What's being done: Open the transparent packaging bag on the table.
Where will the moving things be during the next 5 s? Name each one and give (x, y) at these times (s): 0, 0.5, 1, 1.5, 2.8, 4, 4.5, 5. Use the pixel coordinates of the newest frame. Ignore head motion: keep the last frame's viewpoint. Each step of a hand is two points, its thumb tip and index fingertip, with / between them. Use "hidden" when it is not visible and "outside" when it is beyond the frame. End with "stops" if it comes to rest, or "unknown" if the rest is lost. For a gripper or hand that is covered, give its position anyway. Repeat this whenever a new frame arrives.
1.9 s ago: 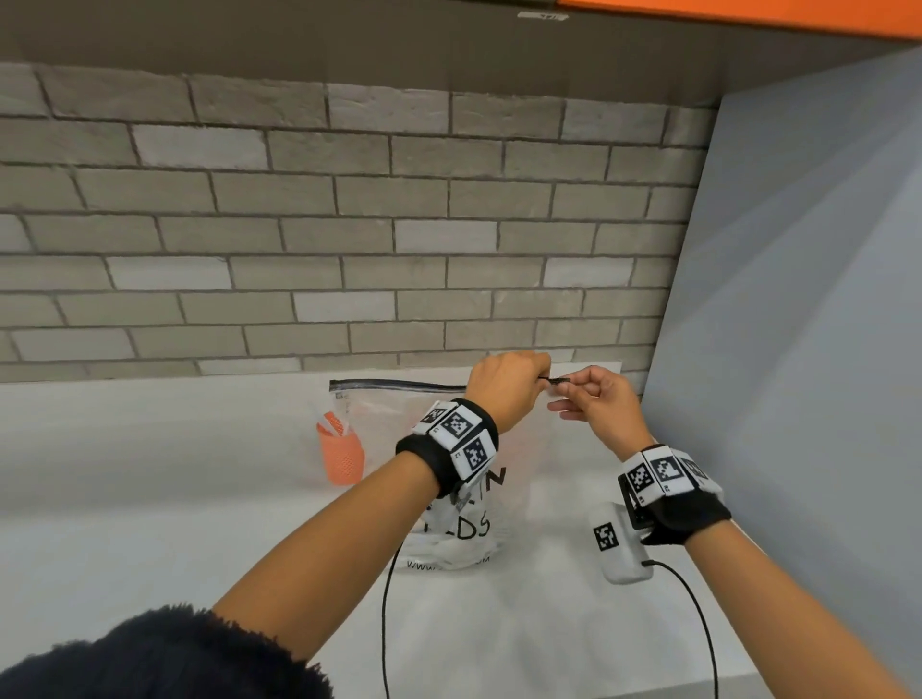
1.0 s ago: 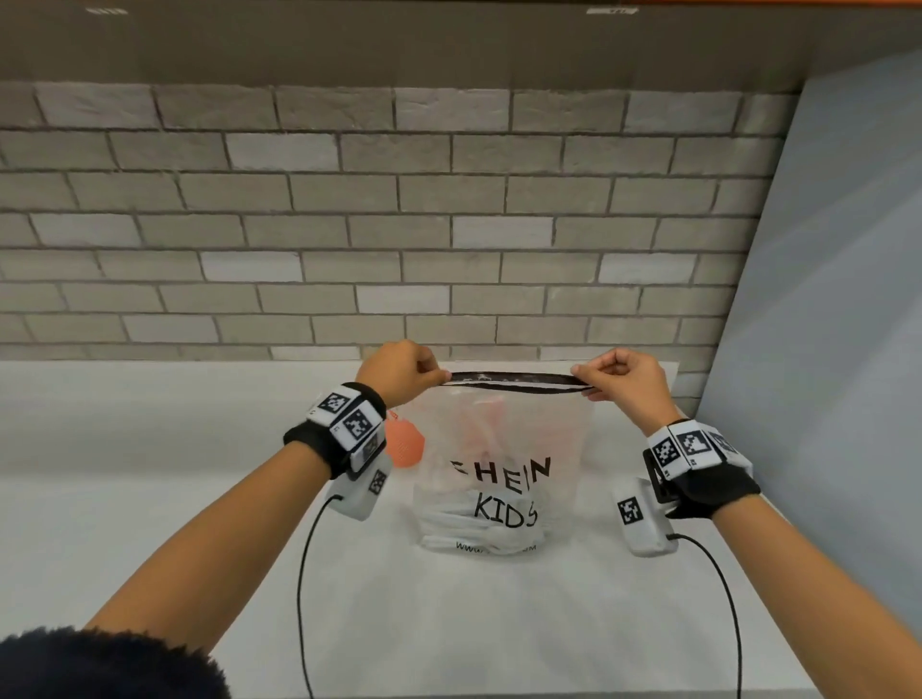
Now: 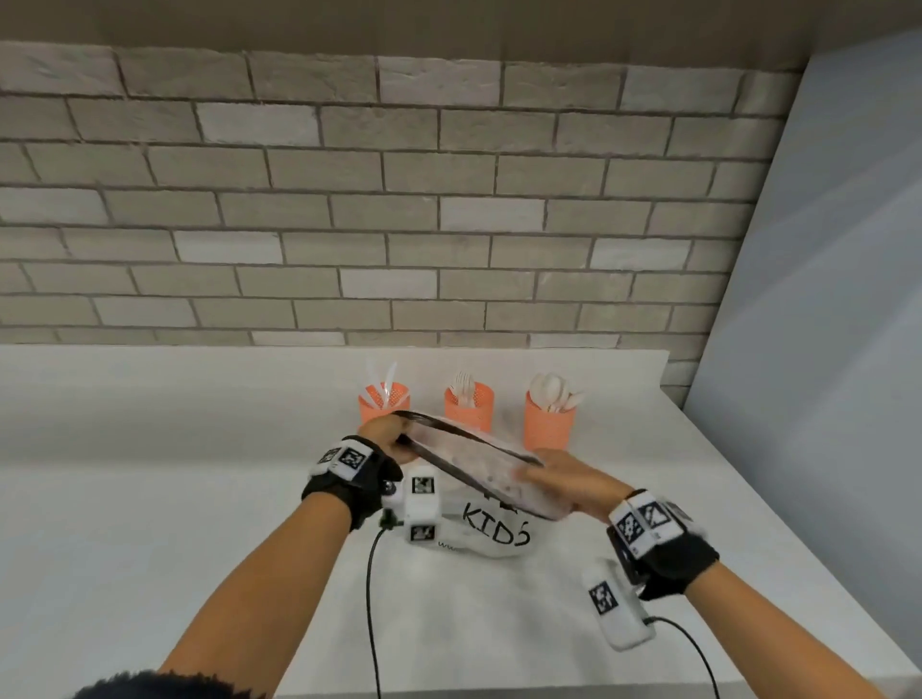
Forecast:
transparent SHEIN KIDS zip bag: (480, 490) (484, 511) (480, 519) (481, 523) (478, 486) (499, 537) (496, 478) (488, 499)
left hand: (410, 431)/(421, 419) (448, 522)/(434, 531) (431, 473)/(448, 468) (433, 487)/(456, 507) (431, 494)/(416, 457) (491, 484)/(516, 453) (460, 438)/(443, 447) (440, 503)/(456, 483)
right hand: (505, 469)/(507, 471) (566, 449)/(536, 448) (513, 513)/(526, 529) (536, 474)/(537, 477) (543, 475)/(525, 456) (520, 548)/(543, 527) (561, 460)/(547, 448) (520, 493)/(520, 494)

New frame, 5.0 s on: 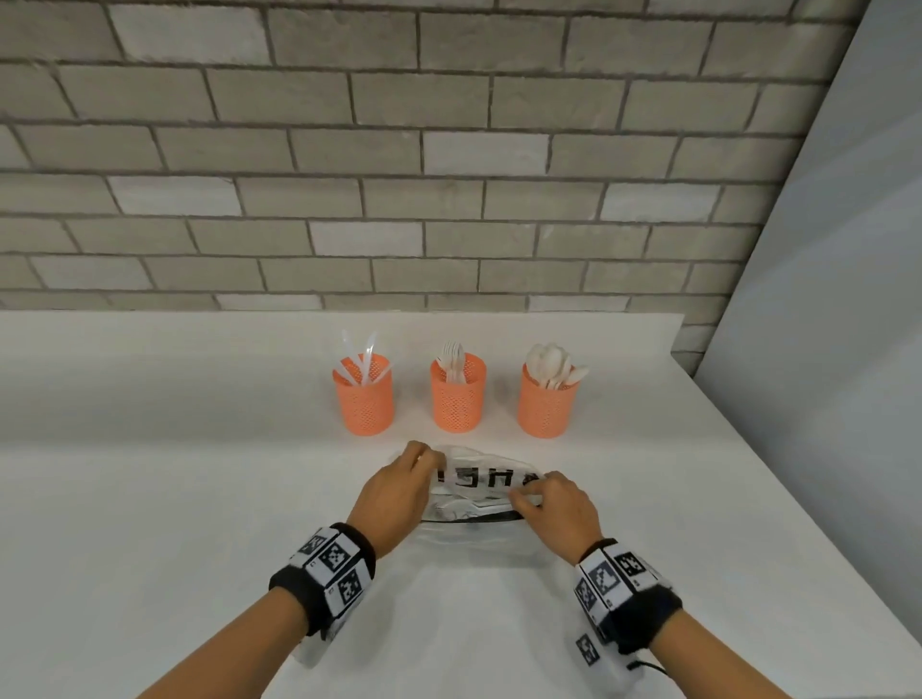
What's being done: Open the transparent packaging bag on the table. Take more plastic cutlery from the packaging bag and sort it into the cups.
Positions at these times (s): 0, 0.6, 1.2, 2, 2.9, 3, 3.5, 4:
transparent SHEIN KIDS zip bag: (475, 493) (491, 475) (510, 487) (443, 485) (453, 480) (455, 482) (457, 480) (458, 473)
left hand: (420, 498)/(439, 476) (393, 501)/(421, 439) (411, 494)/(429, 432) (404, 497)/(425, 453) (409, 486)/(427, 433) (410, 490)/(426, 437) (409, 483)/(420, 431) (412, 481)/(416, 430)
right hand: (512, 487)/(512, 485) (543, 476)/(528, 435) (493, 501)/(478, 468) (488, 497)/(491, 455) (453, 498)/(461, 465) (457, 501)/(463, 468) (459, 499)/(460, 466) (466, 496)/(461, 459)

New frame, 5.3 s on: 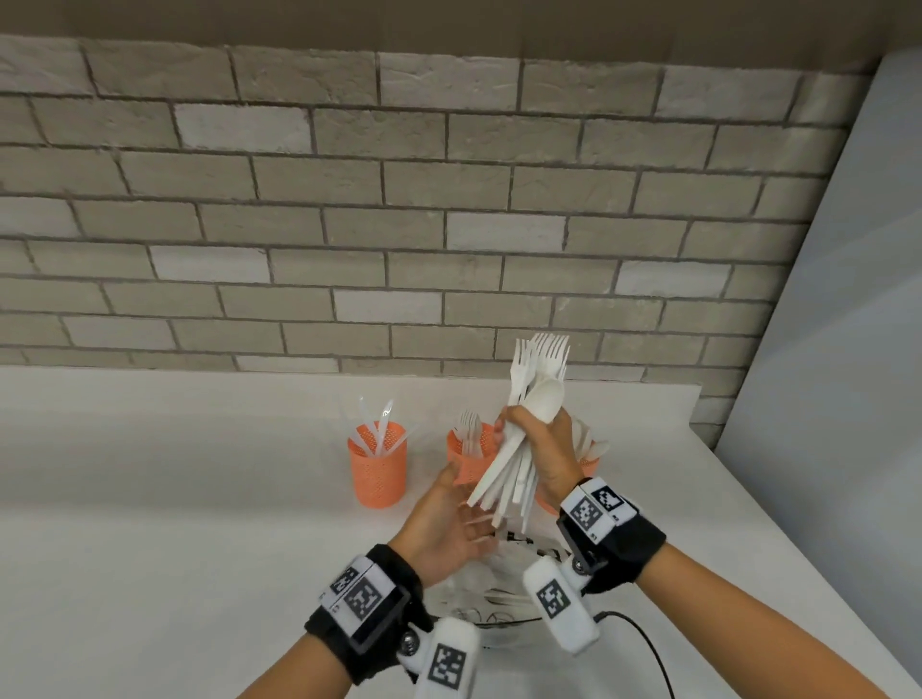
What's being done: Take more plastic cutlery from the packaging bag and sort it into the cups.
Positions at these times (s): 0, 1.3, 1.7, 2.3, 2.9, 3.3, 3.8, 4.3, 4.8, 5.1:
bunch of mixed white plastic cutlery: (524, 425) (505, 440) (501, 444) (517, 448) (518, 444) (545, 453) (531, 480) (539, 504) stops
white plastic knives: hidden hidden hidden hidden (472, 408) (433, 427) (493, 427) (487, 421) (498, 418) (514, 426)
left hand: (461, 457)/(504, 489) (483, 466)/(499, 459) (481, 457)/(509, 455) (477, 418)/(481, 420) (462, 393)/(476, 412) (452, 396)/(463, 400) (519, 433)/(521, 436) (519, 411)/(512, 432) (521, 429)/(529, 420) (527, 423)/(533, 416)
right hand: (497, 410)/(505, 402) (467, 442)/(480, 432) (471, 458)/(468, 443) (492, 461)/(490, 453) (501, 479)/(506, 452) (548, 478)/(559, 438) (523, 532)/(520, 497) (515, 529)/(520, 505) (511, 531)/(504, 506) (507, 520)/(513, 501)

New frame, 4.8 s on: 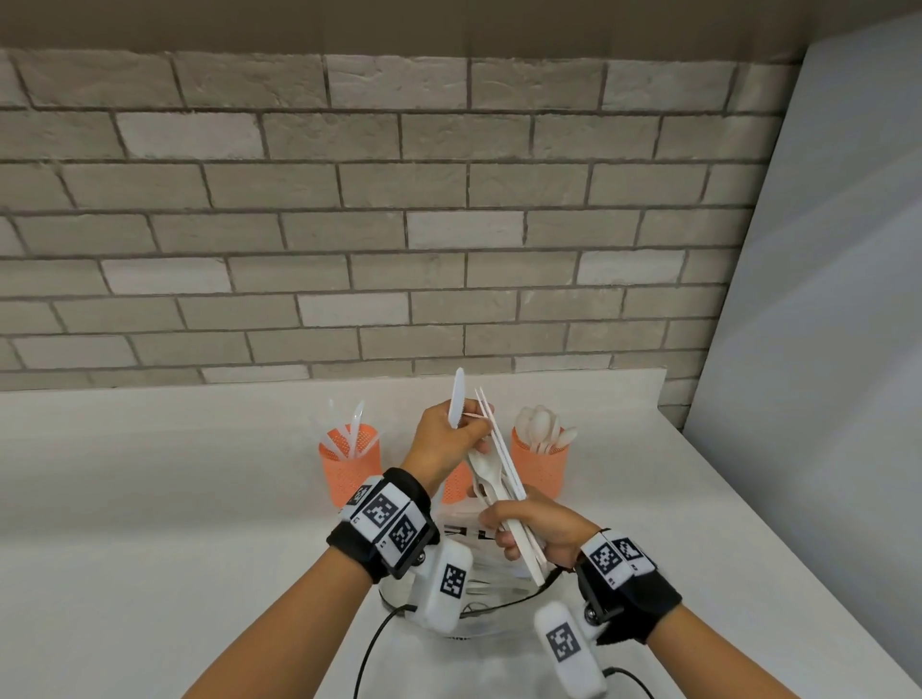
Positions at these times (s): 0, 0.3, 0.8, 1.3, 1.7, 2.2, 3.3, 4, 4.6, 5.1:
bunch of mixed white plastic cutlery: (507, 497) (505, 492) (502, 487) (503, 466) (498, 465) (497, 459) (512, 492) (523, 499) (556, 480) (573, 476)
white plastic knives: (457, 411) (474, 418) (427, 376) (327, 382) (351, 423) (337, 437) stops
bunch of white plastic forks: hidden hidden hidden hidden hidden hidden (472, 467) (437, 471) (429, 382) (454, 422)
left hand: (484, 421)/(492, 411) (490, 414)/(496, 407) (405, 332)/(426, 334) (333, 341)/(335, 364) (356, 385)/(352, 404) (398, 380)/(411, 378) (494, 468)/(495, 486) (447, 444)/(453, 448) (431, 379)/(442, 367) (466, 431)/(461, 408)
right hand: (478, 520)/(472, 497) (475, 510)/(480, 491) (475, 494)/(476, 477) (469, 473)/(465, 463) (467, 457)/(468, 459) (470, 438)/(466, 443) (474, 487)/(470, 482) (489, 482)/(485, 490) (540, 469)/(520, 477) (559, 462)/(531, 469)

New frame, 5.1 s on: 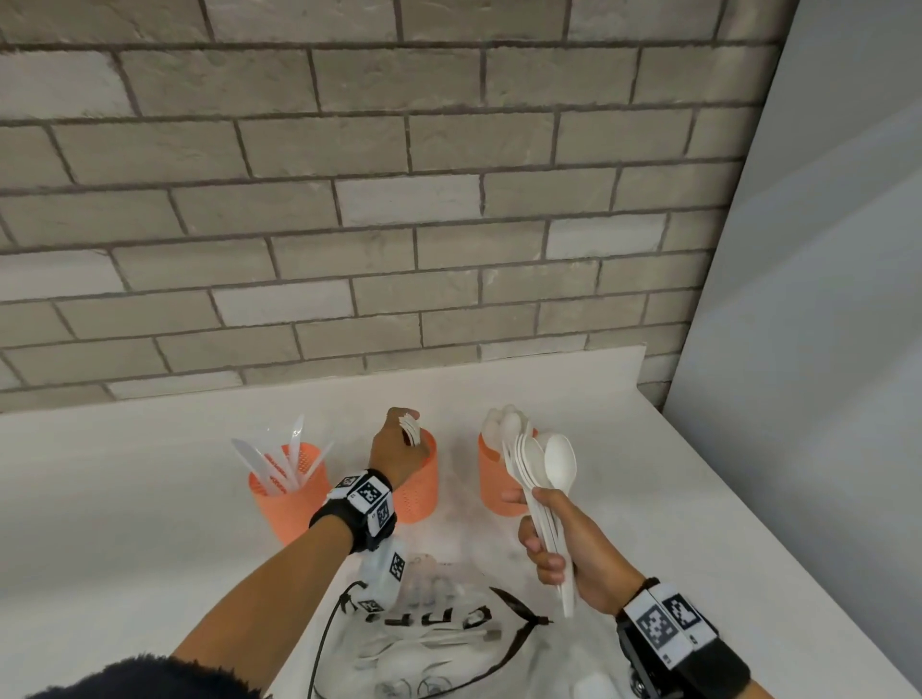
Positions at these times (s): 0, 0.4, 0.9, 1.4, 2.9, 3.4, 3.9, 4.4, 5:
bunch of mixed white plastic cutlery: (549, 504) (537, 502) (497, 502) (492, 540) (513, 535) (495, 553) (493, 529) (533, 450) (523, 422)
bunch of white plastic forks: hidden hidden hidden (458, 493) (386, 514) (414, 489) (444, 479) (402, 449) (392, 423)
left hand: (425, 443)/(418, 417) (423, 400)/(433, 392) (484, 451)/(459, 456) (457, 486)/(469, 496) (418, 465)/(420, 482) (458, 479)/(460, 490) (478, 482)/(473, 481) (425, 426)/(429, 436) (404, 413)/(397, 397)
right hand: (531, 489)/(499, 497) (524, 481)/(486, 483) (486, 475)/(456, 501) (469, 502)/(448, 540) (494, 504)/(477, 544) (477, 515)/(434, 570) (471, 488)/(452, 492) (501, 419)/(511, 437) (506, 392)/(507, 393)

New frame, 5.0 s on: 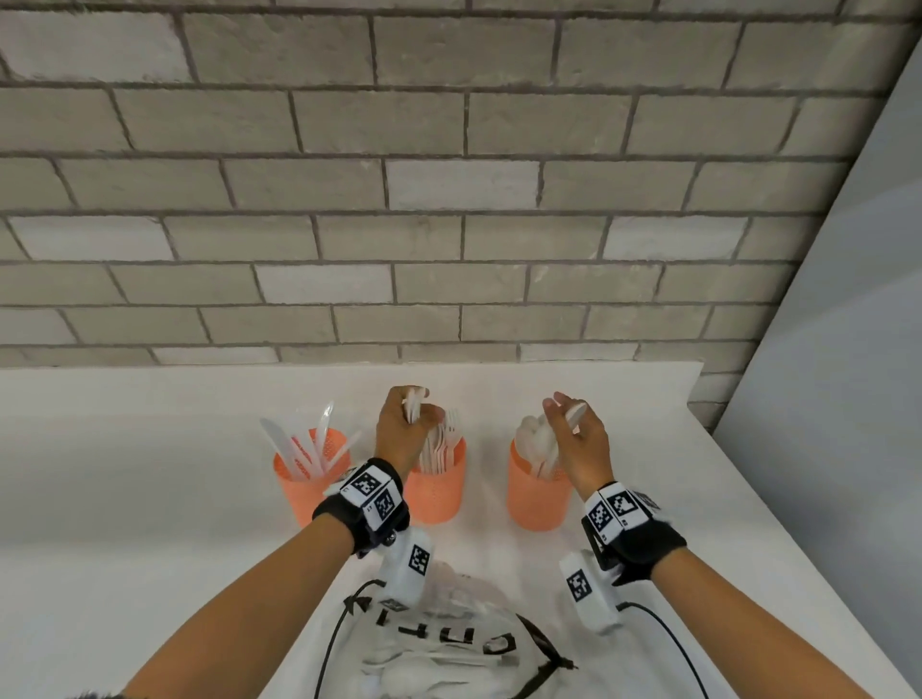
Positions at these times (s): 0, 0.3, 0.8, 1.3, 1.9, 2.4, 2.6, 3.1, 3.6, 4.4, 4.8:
transparent SHEIN KIDS zip bag: (449, 643) (449, 643) (449, 643) (449, 643) (408, 656) (422, 641) (425, 637) (427, 641) (427, 641) (431, 653) (426, 658)
bunch of mixed white plastic cutlery: (562, 435) (542, 445) hidden hidden hidden hidden hidden hidden hidden hidden hidden
bunch of white plastic forks: (422, 422) (444, 442) (437, 443) stops
left hand: (436, 412)/(430, 395) (427, 428)/(443, 419) (463, 422)/(441, 393) (428, 430)/(427, 410) (365, 641)/(372, 635) (351, 651)/(378, 560) (356, 656)/(382, 542) (351, 661)/(383, 549) (350, 663)/(385, 555) outside/(375, 574) (340, 696)/(371, 568)
right hand: (546, 402)/(547, 402) (549, 421)/(538, 409) (528, 415)/(538, 399) (443, 491)/(430, 488) (420, 659)/(417, 649) outside/(423, 560) outside/(439, 552) (418, 662)/(442, 578) (427, 668)/(438, 572) (431, 697)/(420, 590) outside/(417, 615)

